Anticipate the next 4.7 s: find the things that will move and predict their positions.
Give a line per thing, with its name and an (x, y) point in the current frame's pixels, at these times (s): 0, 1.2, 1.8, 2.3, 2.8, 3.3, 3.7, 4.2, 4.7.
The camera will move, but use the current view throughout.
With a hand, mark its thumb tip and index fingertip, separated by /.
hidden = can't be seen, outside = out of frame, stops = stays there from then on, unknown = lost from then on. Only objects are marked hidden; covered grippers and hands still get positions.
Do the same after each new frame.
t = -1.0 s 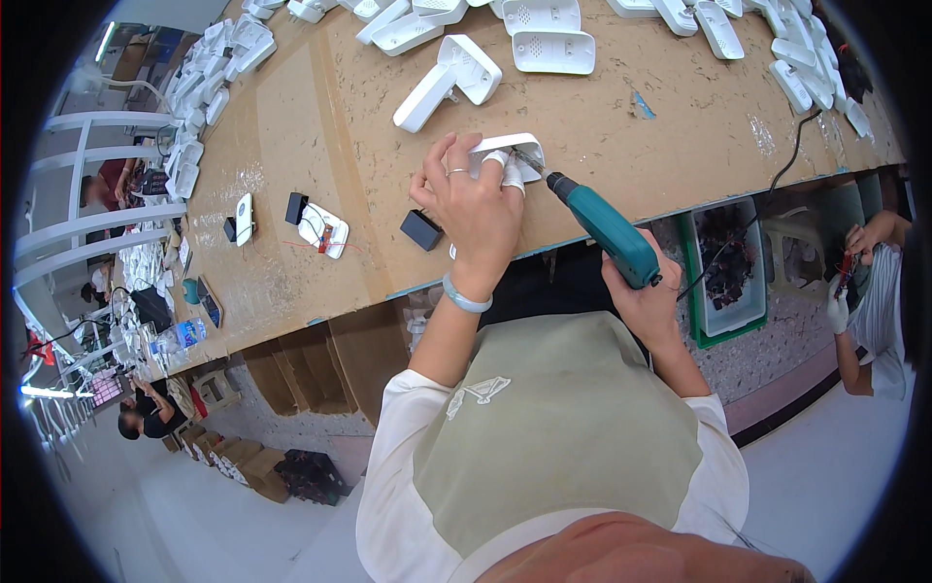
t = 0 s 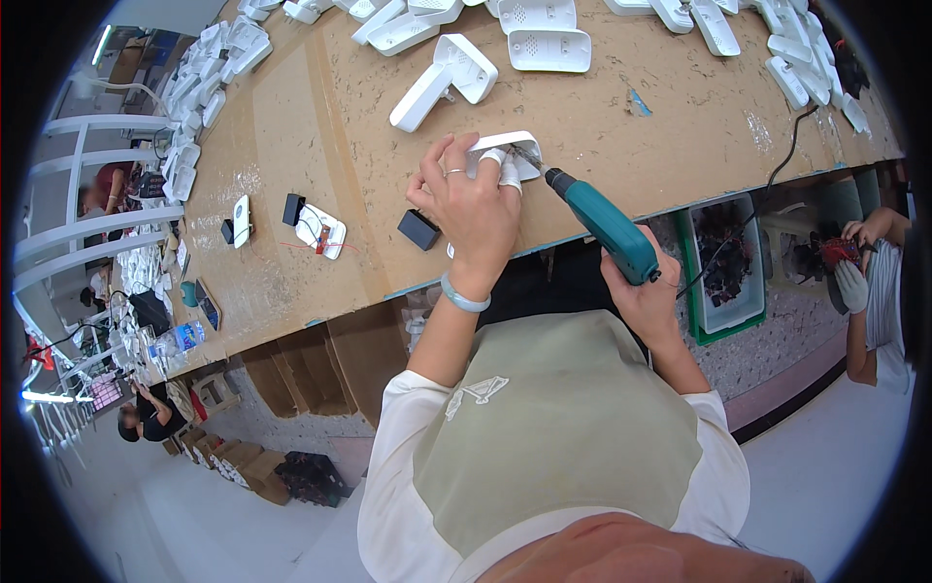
teal soldering gun: (604, 223) (634, 232) (669, 234) (657, 225) (625, 193) (689, 182) (714, 202) (700, 177) (682, 216)
white plastic housing: (507, 153) (507, 152) (499, 152) (403, 308) hidden hidden hidden hidden hidden
white plastic housing: (419, 98) (419, 98) (419, 98) (419, 98) (419, 98) (419, 98) (445, 117) (466, 157) (466, 157)
white wired panel with black battery: (317, 230) (317, 230) (317, 230) (317, 230) (317, 230) (317, 230) (317, 230) (317, 230) (376, 242)
white wired panel with black battery: (419, 229) (419, 228) (419, 228) (425, 347) hidden hidden hidden hidden hidden
left hand: (499, 174)/(493, 174) (495, 177)/(494, 171) (492, 170)/(485, 157) (411, 309)/(418, 277) (409, 274)/(418, 265) (410, 312)/(414, 293) (455, 159)/(453, 152) (304, 252)/(285, 257) (381, 235)/(375, 218)
right hand: (606, 254)/(614, 230) (622, 262)/(632, 241) (643, 258)/(650, 254) (645, 258)/(657, 240) (619, 234)/(635, 201) (655, 215)/(661, 213) (678, 231)/(689, 210) (664, 210)/(677, 183) (642, 244)/(655, 224)

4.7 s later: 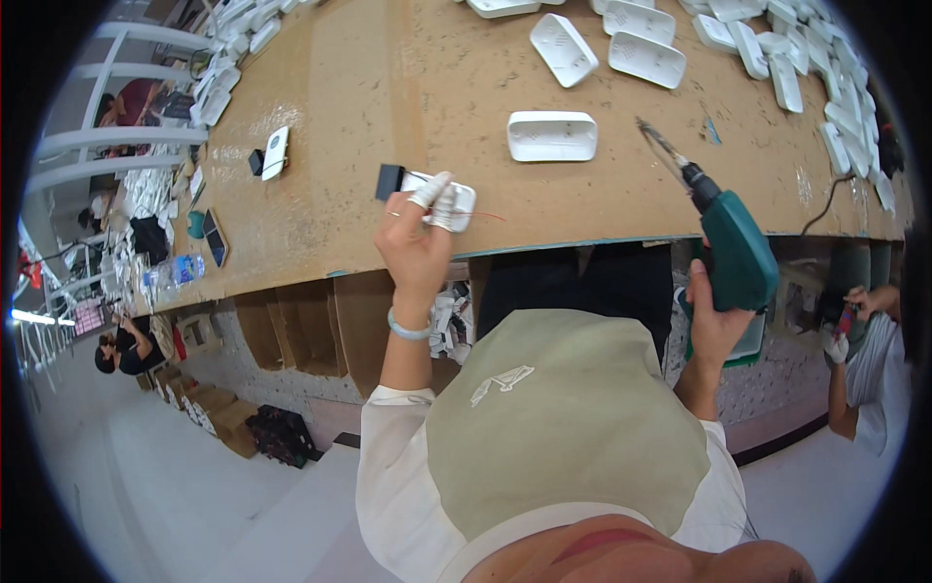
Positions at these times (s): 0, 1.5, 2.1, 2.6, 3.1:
teal soldering gun: (735, 243) (650, 228) (640, 224) (611, 217) (710, 260)
white wired panel with black battery: (437, 200) (561, 201) (572, 193) (539, 199) (565, 198)
left hand: (442, 194)/(441, 174) (545, 175)/(543, 162) (547, 168)/(548, 145) (518, 172)/(516, 154) (538, 168)/(542, 151)
right hand: (695, 260)/(710, 245) (645, 252)/(655, 232) (639, 261)/(656, 234) (618, 256)/(633, 234) (680, 277)/(688, 269)

